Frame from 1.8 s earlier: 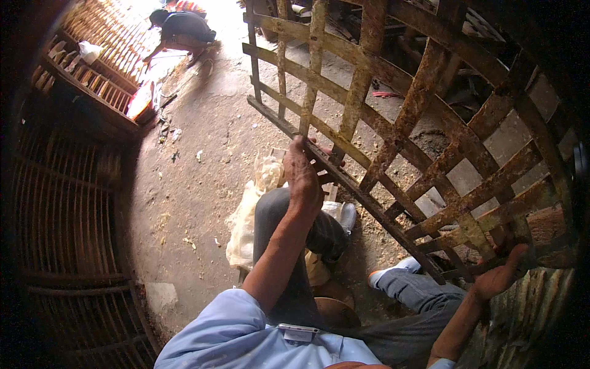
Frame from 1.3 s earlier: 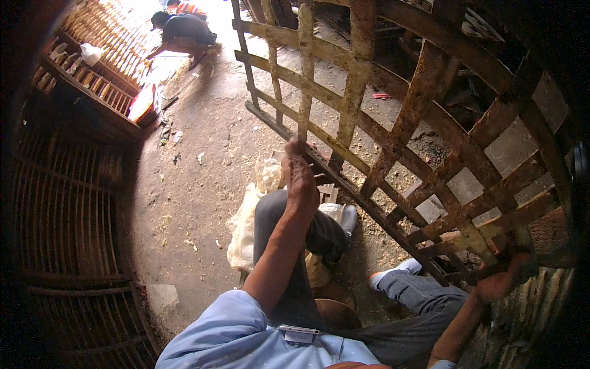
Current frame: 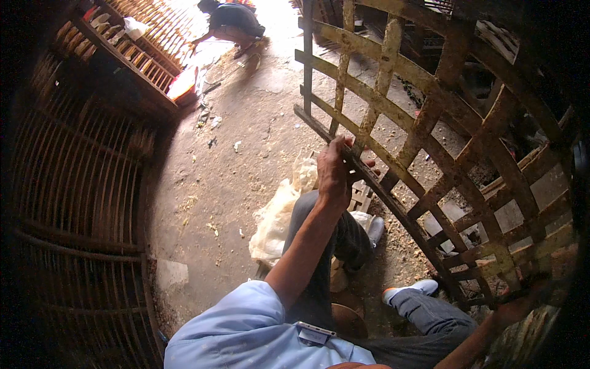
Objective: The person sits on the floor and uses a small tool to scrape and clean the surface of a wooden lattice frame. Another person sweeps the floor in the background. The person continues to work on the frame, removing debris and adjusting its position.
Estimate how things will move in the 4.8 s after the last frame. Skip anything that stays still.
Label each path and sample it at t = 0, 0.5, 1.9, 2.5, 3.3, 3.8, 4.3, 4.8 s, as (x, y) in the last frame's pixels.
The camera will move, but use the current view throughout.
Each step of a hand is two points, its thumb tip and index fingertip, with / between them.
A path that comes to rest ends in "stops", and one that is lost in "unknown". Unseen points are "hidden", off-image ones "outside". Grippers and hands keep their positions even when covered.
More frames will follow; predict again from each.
woven bamboo lattice frame: (438, 134) (440, 133) (458, 149) (447, 130) (462, 132) (456, 147) (462, 150) (454, 146)
left hand: (343, 131)/(353, 142) (343, 135)/(346, 136) (349, 143)/(363, 135) (322, 134)/(347, 131) (351, 142)/(374, 139) (326, 132)/(339, 139) (320, 134)/(334, 131) (321, 134)/(332, 135)
right hand: (534, 294)/(542, 278) (530, 292)/(543, 274) (527, 278)/(546, 271) (529, 273)/(546, 264) (533, 272)/(549, 262) (542, 268)/(546, 254) (544, 274)/(546, 252) (542, 275)/(549, 262)

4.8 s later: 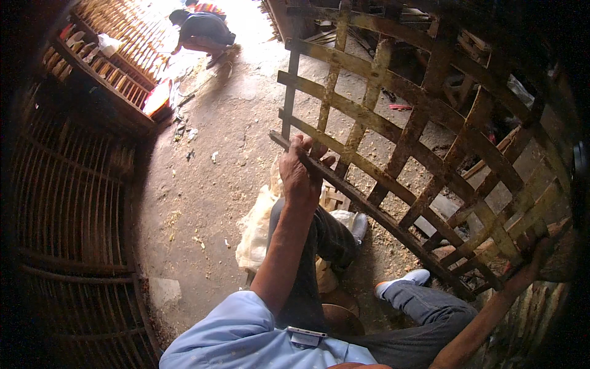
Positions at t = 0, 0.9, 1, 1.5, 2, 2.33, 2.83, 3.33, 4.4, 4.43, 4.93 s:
woven bamboo lattice frame: (429, 137) (436, 136) (445, 139) (431, 188) (405, 202) (395, 150) (406, 155) (418, 145) (451, 150) (450, 148) (448, 142)
left hand: (291, 138)/(304, 138) (312, 138)/(325, 137) (321, 140)/(313, 135) (377, 166)/(364, 125) (373, 173)/(372, 155) (333, 146)/(324, 140) (308, 136)/(317, 148) (299, 147)/(310, 151) (396, 195)/(404, 186) (397, 197)/(407, 191) (383, 183)/(390, 169)
right hand: (535, 253)/(542, 240) (542, 247)/(543, 233) (538, 255)/(539, 237) (484, 245)/(484, 234) (472, 241)/(488, 214) (499, 230)/(520, 204) (483, 218)/(510, 195) (514, 235)/(494, 211) (532, 235)/(522, 218) (533, 236)/(524, 218) (531, 239)/(517, 218)

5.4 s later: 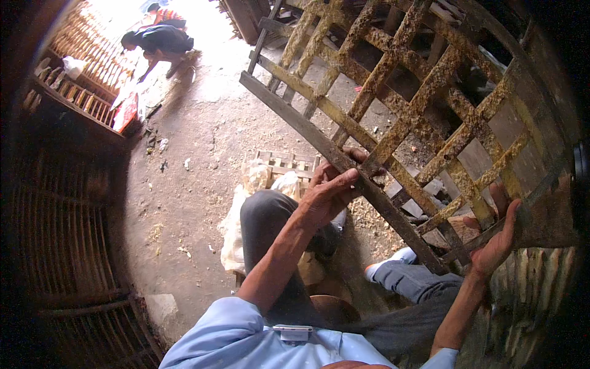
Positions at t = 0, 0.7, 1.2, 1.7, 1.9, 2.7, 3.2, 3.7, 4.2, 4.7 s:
left hand: (353, 171)/(360, 158) (337, 165)/(346, 150) (316, 155)/(334, 147) (290, 147)/(335, 148) (290, 142)/(325, 142) (322, 154)/(338, 163) (345, 180)/(359, 170) (370, 202)/(373, 186) (392, 235)/(391, 222) (282, 135)/(300, 123)
right hand: (518, 205)/(500, 185) (519, 206)/(499, 185) (520, 204)/(501, 185) (515, 211)/(496, 187) (515, 210)/(497, 189) (514, 213)/(494, 188) (516, 215)/(495, 191) (519, 217)/(499, 188) (510, 213)/(484, 188) (516, 212)/(499, 193)

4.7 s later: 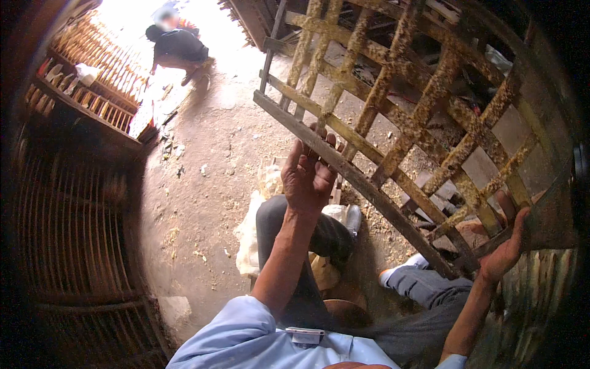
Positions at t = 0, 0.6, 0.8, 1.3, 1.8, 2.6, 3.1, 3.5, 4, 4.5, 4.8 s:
woven bamboo lattice frame: (412, 125) (391, 116) (389, 112) (391, 110) (390, 107) (364, 137) (364, 182) (359, 183) (358, 180) (396, 187) (405, 184)
left hand: (297, 141)/(315, 130) (288, 145)/(295, 143) (277, 146)/(292, 144) (300, 145)/(304, 144) (270, 142)/(284, 136) (280, 152)/(295, 136) (298, 146)/(318, 145) (292, 156)/(314, 149) (295, 146)/(313, 144) (337, 151)/(329, 148) (371, 173)/(329, 161)
right hand: (526, 215)/(510, 195) (526, 228)/(512, 207) (526, 233)/(511, 210) (523, 239)/(513, 219) (525, 232)/(512, 211) (453, 190)/(433, 206) (421, 204)/(423, 196) (399, 222)/(400, 216) (427, 202)/(436, 186) (475, 181)/(469, 184) (477, 191)/(472, 193)

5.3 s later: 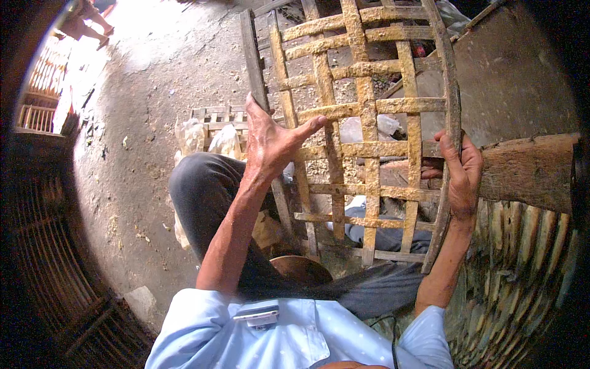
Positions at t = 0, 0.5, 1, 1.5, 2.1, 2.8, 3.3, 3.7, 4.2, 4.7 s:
woven bamboo lattice frame: (358, 129) (366, 120) (357, 127) (358, 130) (353, 123) (354, 108) (362, 114) (364, 114) (361, 117) (361, 134)
left hand: (317, 124)/(260, 101) (320, 115)/(305, 96) (324, 117)/(318, 117) (324, 119)/(320, 119) (334, 123)/(329, 127) (327, 117)/(323, 120) (329, 114)/(329, 120) (328, 119)/(323, 115) (326, 120)/(321, 112) (322, 111)/(322, 114)
right hand: (445, 138)/(437, 133) (453, 145)/(449, 140) (449, 144)/(443, 139) (450, 144)/(446, 137) (458, 155)/(454, 137) (445, 149)/(439, 146) (459, 150)/(451, 134) (470, 149)/(463, 133) (452, 156)/(448, 138) (436, 145)/(430, 140)

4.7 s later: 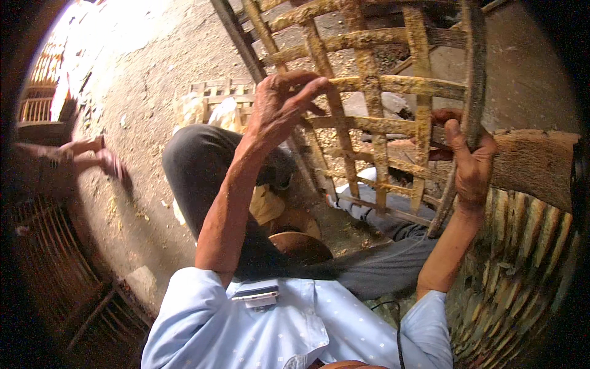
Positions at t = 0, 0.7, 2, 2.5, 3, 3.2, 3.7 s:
woven bamboo lattice frame: (367, 106) (361, 94) (380, 90) (383, 80) (375, 76) (366, 71) (370, 70)
left hand: (325, 80)/(325, 84) (331, 88)/(323, 86) (223, 168)/(206, 164) (229, 14)/(220, 16) (286, 9)/(274, 28) (259, 6)/(268, 21) (276, 1)/(272, 14)
right hand: (448, 124)/(441, 118) (452, 119)/(441, 113) (444, 117)/(439, 113) (465, 117)/(456, 115) (475, 118)/(460, 116) (467, 117)/(453, 123) (469, 109)/(451, 118)

